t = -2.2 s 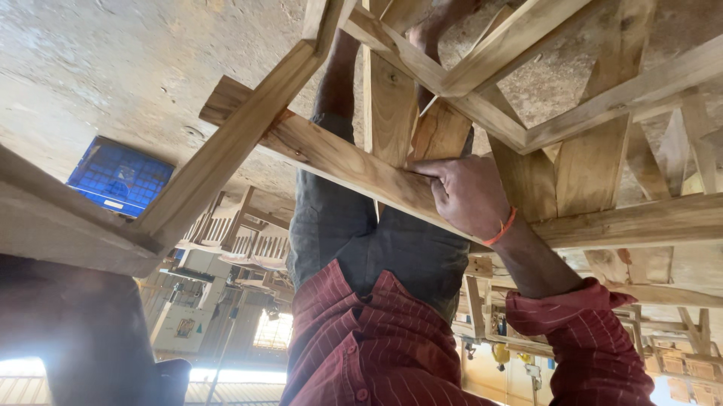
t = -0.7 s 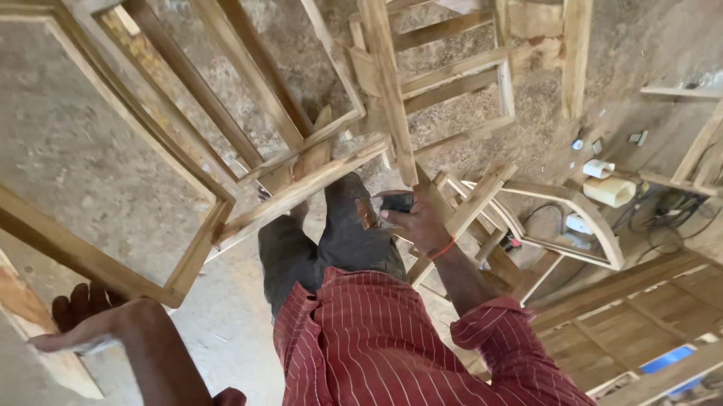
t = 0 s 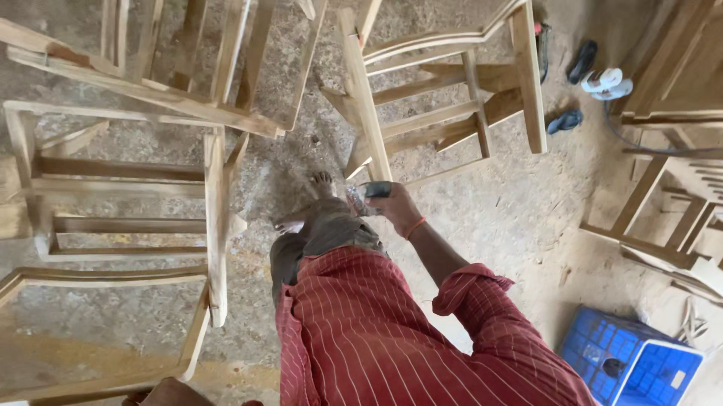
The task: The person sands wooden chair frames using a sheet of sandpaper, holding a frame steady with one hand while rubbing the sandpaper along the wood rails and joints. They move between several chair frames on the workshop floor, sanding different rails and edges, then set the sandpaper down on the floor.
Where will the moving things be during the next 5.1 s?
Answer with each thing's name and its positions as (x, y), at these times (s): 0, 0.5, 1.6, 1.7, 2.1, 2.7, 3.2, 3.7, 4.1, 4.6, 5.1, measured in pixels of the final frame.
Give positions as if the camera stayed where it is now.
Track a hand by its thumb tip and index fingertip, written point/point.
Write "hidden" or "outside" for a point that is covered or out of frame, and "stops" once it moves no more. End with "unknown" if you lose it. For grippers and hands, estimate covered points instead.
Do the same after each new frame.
brown-stained putty mixing board: outside outside (225, 189) (240, 202) (297, 327) (402, 293) (474, 211) (491, 231) (476, 214) (489, 185) (509, 183)
putty scraper with dark handle: (368, 195) (442, 215) (454, 224) (458, 219) (527, 146) (553, 135) (584, 89) (557, 46) (517, 61) (471, 78) (466, 84)
right hand: (366, 202)/(363, 193) (435, 216)/(436, 210) (450, 224)/(449, 220) (457, 221)/(454, 214) (525, 151)/(522, 142) (556, 138)/(549, 128) (587, 89)/(581, 80) (562, 47)/(552, 45) (524, 63)/(510, 67) (474, 77)/(470, 87) (467, 79)/(467, 92)

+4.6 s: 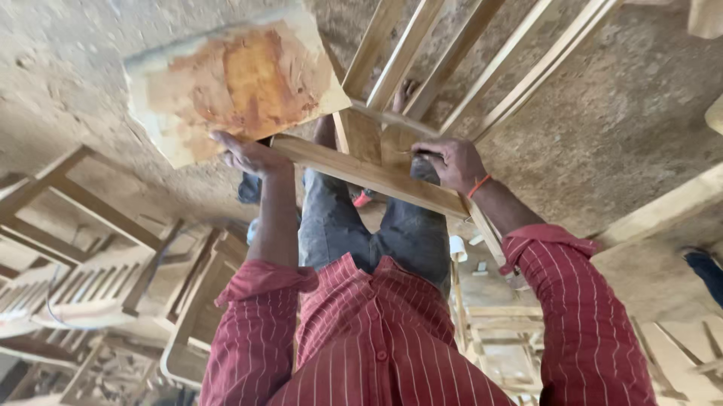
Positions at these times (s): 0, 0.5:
brown-stained putty mixing board: (237, 85) (227, 114)
putty scraper with dark handle: (425, 153) (407, 142)
left hand: (217, 130)/(213, 136) (230, 145)/(205, 141)
right hand: (423, 157)/(414, 146) (412, 146)/(396, 138)

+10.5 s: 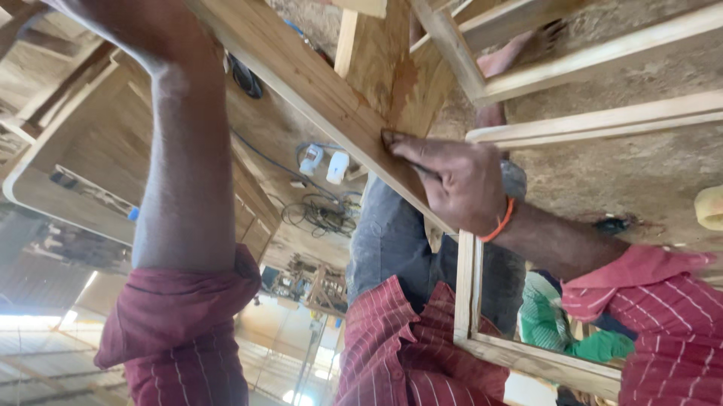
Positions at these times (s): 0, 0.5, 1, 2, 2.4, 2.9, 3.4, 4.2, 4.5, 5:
putty scraper with dark handle: (412, 161) (387, 231) (498, 395) outside outside outside outside outside outside outside
right hand: (427, 161)/(400, 145) (412, 248)/(393, 239) (497, 396)/(509, 384) outside outside outside outside outside outside outside

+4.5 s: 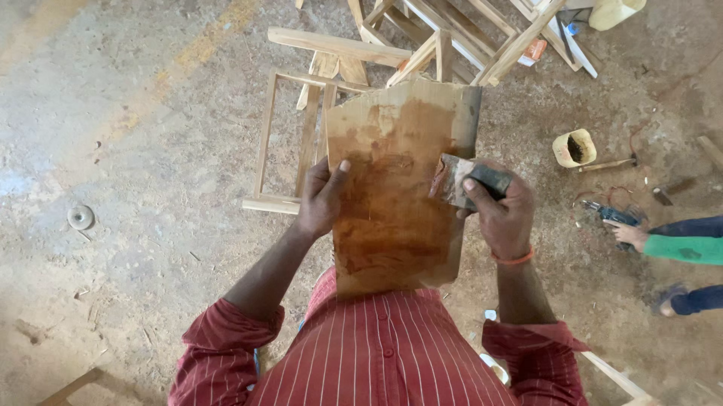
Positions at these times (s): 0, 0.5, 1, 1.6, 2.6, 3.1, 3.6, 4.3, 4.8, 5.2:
brown-stained putty mixing board: (398, 186) (398, 190) (401, 186) (396, 176) (387, 179) (384, 174) (385, 177) (373, 186) (363, 185) (355, 187)
putty scraper with dark handle: (465, 182) (420, 179) (423, 157) (391, 198) (371, 205) (357, 244) (354, 248) (414, 224) (396, 236) (389, 243)
left hand: (346, 163)/(356, 167) (349, 163)/(361, 163) (350, 157)/(362, 171) (340, 158)/(356, 164) (336, 159)/(350, 164) (335, 152)/(340, 170) (333, 154)/(339, 170) (325, 159)/(335, 170) (311, 161)/(323, 168) (304, 167)/(315, 171)
right hand: (459, 182)/(459, 169) (420, 179)/(416, 163) (428, 155)/(422, 138) (390, 196)/(381, 182) (374, 203)/(364, 188) (363, 235)/(350, 228) (354, 250)/(343, 240) (414, 222)/(406, 216) (398, 230)/(390, 222) (389, 240)/(380, 234)

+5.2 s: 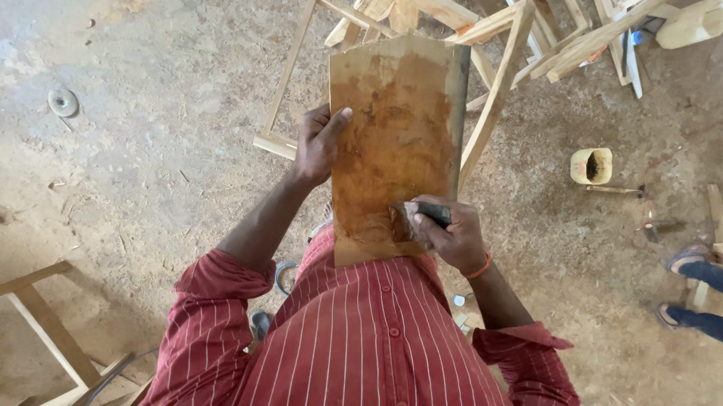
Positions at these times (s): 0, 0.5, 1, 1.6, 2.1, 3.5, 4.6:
brown-stained putty mixing board: (395, 149) (394, 144) (398, 145) (394, 138) (382, 148) (143, 67) outside
putty scraper with dark handle: (417, 218) (473, 191) (454, 201) (443, 196) (487, 189) (177, 89) outside
left hand: (347, 112)/(357, 120) (338, 113)/(351, 117) (345, 113)/(355, 120) (338, 112)/(351, 116) (322, 127)/(336, 118) (130, 121)/(144, 112) outside
right hand: (418, 214)/(411, 205) (470, 189)/(467, 178) (456, 196)/(451, 185) (444, 195)/(439, 182) (495, 187)/(493, 175) (194, 106)/(172, 81) outside

